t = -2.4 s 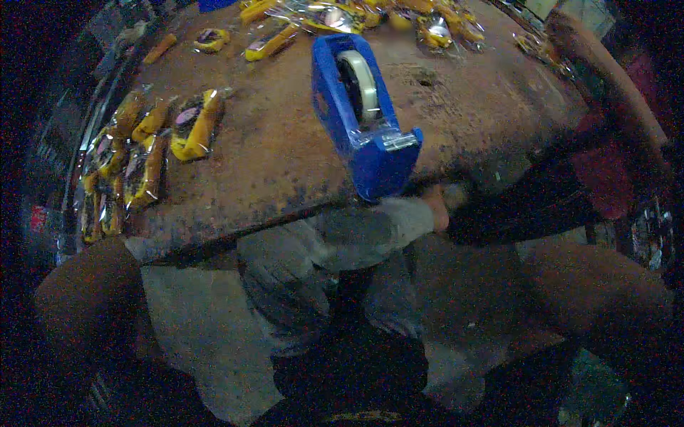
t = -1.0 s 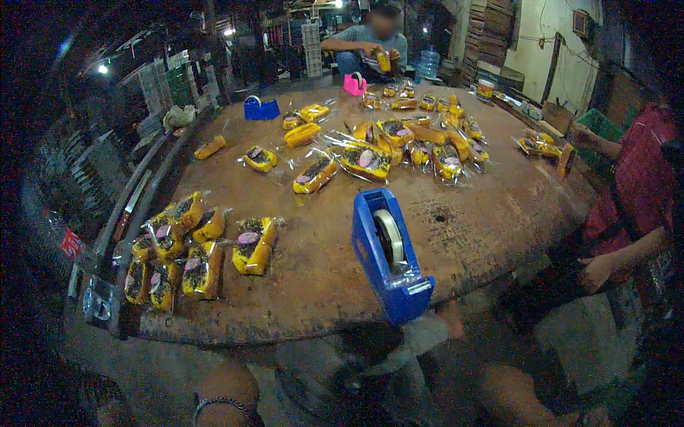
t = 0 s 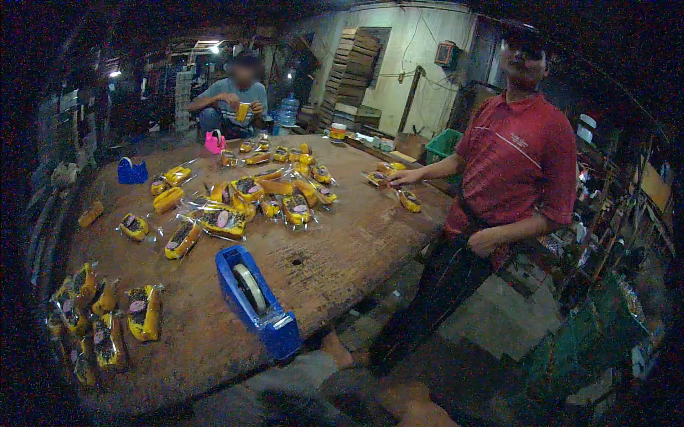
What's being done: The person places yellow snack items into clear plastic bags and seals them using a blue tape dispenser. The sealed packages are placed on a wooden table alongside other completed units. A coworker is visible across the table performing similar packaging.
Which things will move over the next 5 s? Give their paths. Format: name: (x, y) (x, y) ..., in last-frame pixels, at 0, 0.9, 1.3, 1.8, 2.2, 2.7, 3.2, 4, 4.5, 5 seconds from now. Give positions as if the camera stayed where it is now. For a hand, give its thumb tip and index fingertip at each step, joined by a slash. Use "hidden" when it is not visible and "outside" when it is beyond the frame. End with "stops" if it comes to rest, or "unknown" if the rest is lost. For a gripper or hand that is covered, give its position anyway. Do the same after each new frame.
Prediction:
bagged yellow bread with chocolate sprinkles: (182, 239) (182, 239) (182, 239) (182, 239) (182, 239) (182, 239) (182, 239) (187, 230) (177, 249) (124, 255)
thin two-pronged metal rod: hidden (442, 383) (443, 382) (445, 374) (444, 366) (443, 358) (469, 339) hidden hidden (312, 378)
left hand: outside outside outside outside outside outside outside (188, 234)/(175, 226) (182, 254)/(177, 247) (129, 270)/(129, 258)
right hand: (427, 421)/(397, 408) outside/(433, 421) outside/(438, 412) (468, 420)/(443, 405) (465, 408)/(439, 396) (470, 386)/(444, 378) (478, 371)/(454, 365) (329, 385)/(317, 391) (345, 394)/(337, 398) (319, 389)/(309, 386)

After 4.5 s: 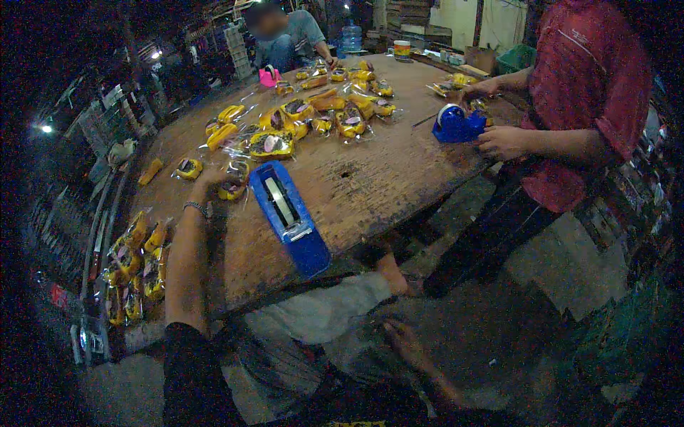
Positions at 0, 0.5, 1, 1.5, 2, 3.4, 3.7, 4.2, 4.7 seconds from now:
bagged yellow bread with chocolate sprinkles: (233, 179) (167, 192) (235, 302) (239, 320) (280, 347) (324, 362) (329, 369) (319, 359) (317, 348)
thin two-pronged metal rod: hidden (351, 303) (487, 123) (476, 108) (326, 288) (473, 85) (462, 116) (430, 193) (378, 295)
left hand: (237, 182)/(234, 177) (170, 204)/(173, 194) (202, 291)/(233, 273) (205, 310)/(232, 291) (247, 324)/(282, 317) (310, 352)/(316, 346) (317, 352)/(324, 348) (302, 348)/(308, 343) (287, 332)/(304, 327)
right hand: (385, 325)/(378, 328) (355, 316)/(347, 312) (490, 153)/(493, 146) (480, 127)/(485, 116) (365, 283)/(364, 274) (473, 117)/(476, 110) (472, 121)/(473, 117) (364, 303)/(371, 293) (332, 329)/(333, 327)

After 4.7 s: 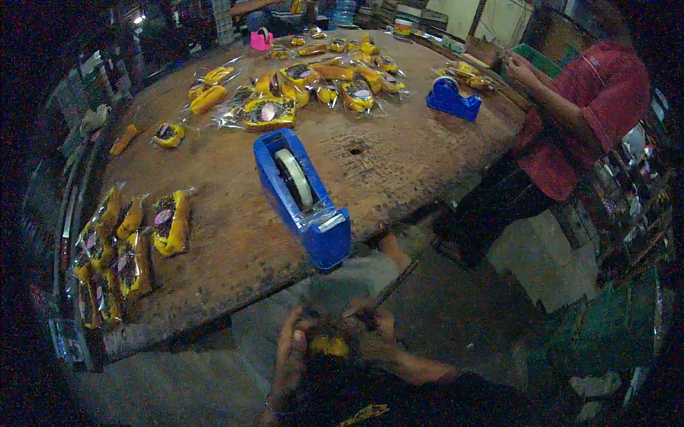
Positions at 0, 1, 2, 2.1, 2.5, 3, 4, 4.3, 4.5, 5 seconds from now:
bagged yellow bread with chocolate sprinkles: (329, 346) (288, 325) (303, 318) (302, 323) (278, 322) (278, 327) (279, 336) (250, 311) (84, 149) (150, 351)
thin two-pronged metal rod: (393, 286) (388, 219) (336, 240) (313, 201) (310, 260) (346, 261) (272, 284) (251, 230) (141, 270) (147, 284)
left hand: (298, 332)/(313, 323) (274, 339)/(268, 309) (266, 310)/(264, 296) (276, 311)/(277, 293) (239, 285)/(250, 280) (244, 284)/(254, 281) (238, 286)/(259, 292) (173, 223)/(199, 215) (100, 252)/(111, 225) (139, 294)/(139, 290)
right hand: (344, 323)/(345, 321) (326, 314)/(320, 297) (340, 288)/(338, 283) (333, 291)/(335, 286) (373, 267)/(374, 259) (405, 260)/(409, 258) (346, 277)/(347, 258) (337, 224)/(314, 211) (266, 219)/(229, 199) (226, 268)/(183, 251)

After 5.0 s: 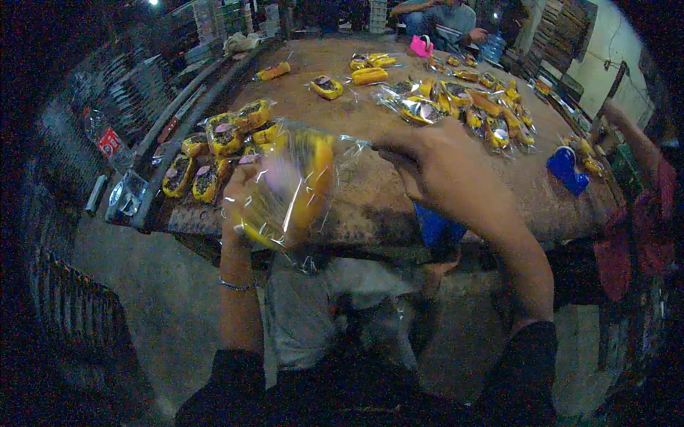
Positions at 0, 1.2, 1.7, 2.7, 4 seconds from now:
bagged yellow bread with chocolate sprinkles: (289, 187) (328, 215) (338, 194) (372, 229) (351, 228)
thin two-pronged metal rod: (331, 143) (362, 217) (375, 211) (386, 245) (371, 245)
left hand: (261, 175)/(262, 173) (365, 242)/(380, 245) (352, 236)/(352, 242) (350, 263)/(346, 264) (340, 260)/(336, 261)
right hand: (395, 161)/(374, 138) (368, 264)/(370, 259) (461, 188)/(448, 193) (386, 251)/(397, 241) (444, 225)/(447, 234)

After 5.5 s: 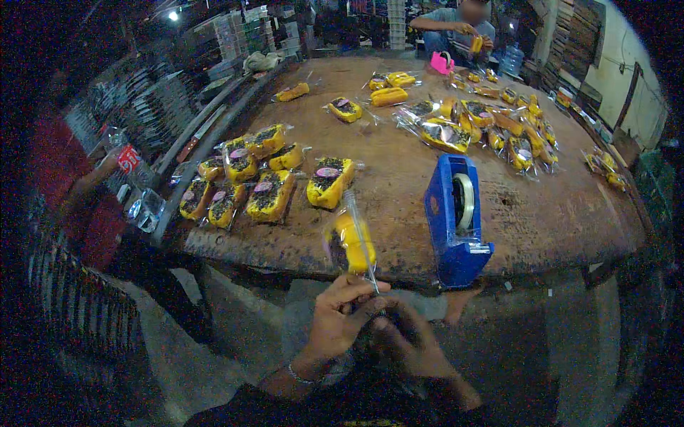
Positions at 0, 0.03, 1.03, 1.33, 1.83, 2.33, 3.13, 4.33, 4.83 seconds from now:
bagged yellow bread with chocolate sprinkles: (351, 243) (352, 247) (302, 281) (300, 194) (303, 172) (307, 152) stops
bagged yellow bread with chocolate sprinkles: (344, 109) (344, 109) (344, 109) (344, 109) (356, 110) (373, 151) (424, 296) (403, 337) (394, 314)
thin two-pronged metal rod: (366, 251) (360, 253) (505, 254) (533, 252) (523, 279) (509, 289) hidden (529, 334) (511, 319)
left hand: (374, 297)/(375, 286) (380, 301)/(378, 288) (303, 274)/(296, 249) (301, 187)/(285, 163) (359, 130)/(355, 111) (360, 106)/(356, 101) (416, 316)/(403, 273) (387, 324)/(393, 306) (363, 303)/(366, 275)
right hand: (378, 326)/(376, 305) (381, 325)/(378, 304) (515, 301)/(521, 304) (489, 294)/(492, 300) (489, 316)/(493, 324) (482, 327)/(487, 331) (394, 327)/(415, 300) (444, 316)/(450, 312) (437, 306)/(436, 298)

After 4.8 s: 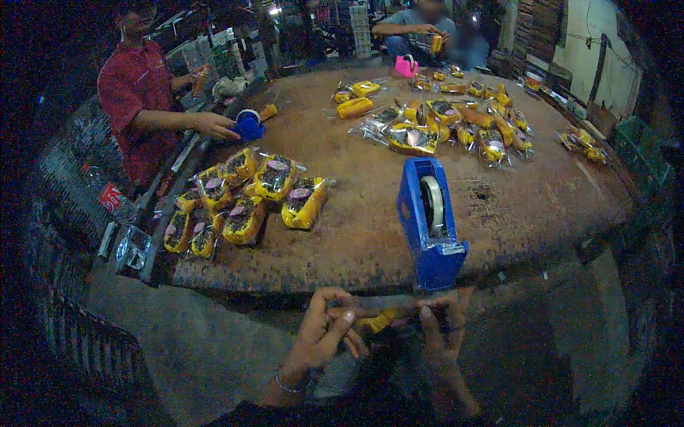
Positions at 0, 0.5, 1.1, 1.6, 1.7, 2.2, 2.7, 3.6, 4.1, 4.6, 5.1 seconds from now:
bagged yellow bread with chocolate sprinkles: (379, 322) (392, 321) (365, 327) (347, 323) (345, 326) (374, 332) (342, 329) (348, 160) (292, 286) (277, 252) (334, 243)
thin two-pronged metal rod: (499, 312) (478, 300) (409, 285) (415, 272) (408, 277) (402, 275) (366, 269) (313, 237) (328, 259) (318, 253) (365, 260)
left hand: (347, 316)/(347, 289) (368, 319)/(377, 297) (331, 266)/(332, 267) (324, 259)/(337, 262) (328, 265)/(339, 268) (373, 275)/(379, 278) (329, 252)/(343, 267) (273, 225)/(279, 222) (365, 300)/(379, 286) (330, 266)/(346, 272) (354, 284)/(360, 295)
right hand: (420, 309)/(418, 302) (428, 313)/(427, 305) (455, 304)/(453, 302) (454, 290)/(458, 297) (447, 290)/(453, 295) (452, 291)/(457, 279) (431, 291)/(421, 273) (406, 300)/(377, 266) (379, 299)/(372, 290) (453, 280)/(452, 274) (460, 245)/(457, 253)

